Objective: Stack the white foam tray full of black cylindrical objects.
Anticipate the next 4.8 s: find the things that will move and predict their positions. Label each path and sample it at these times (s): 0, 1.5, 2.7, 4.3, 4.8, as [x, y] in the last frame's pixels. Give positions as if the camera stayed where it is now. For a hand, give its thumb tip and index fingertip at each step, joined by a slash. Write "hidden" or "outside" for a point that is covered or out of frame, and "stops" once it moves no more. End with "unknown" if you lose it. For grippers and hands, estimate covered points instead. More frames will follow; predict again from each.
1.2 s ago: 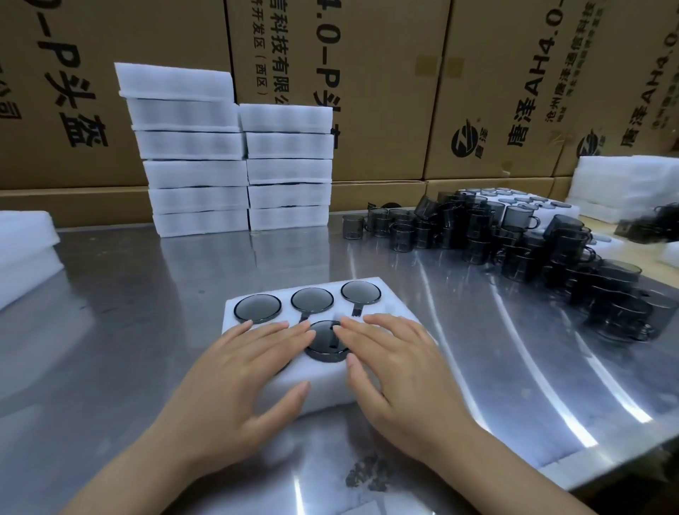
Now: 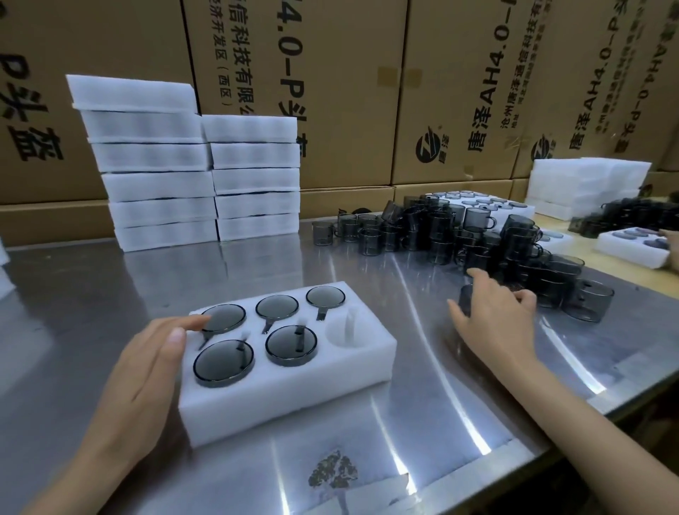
white foam tray of cups: [286, 356] [286, 356] [277, 340] hidden hidden
smoky black glass cup: [483, 301] [343, 319] [336, 319] hidden hidden
left hand: [172, 327]/[213, 316] [208, 329]/[237, 308] [314, 395]/[311, 353] unknown
right hand: [454, 301]/[472, 276] [337, 314]/[343, 284] [330, 343]/[315, 307] unknown

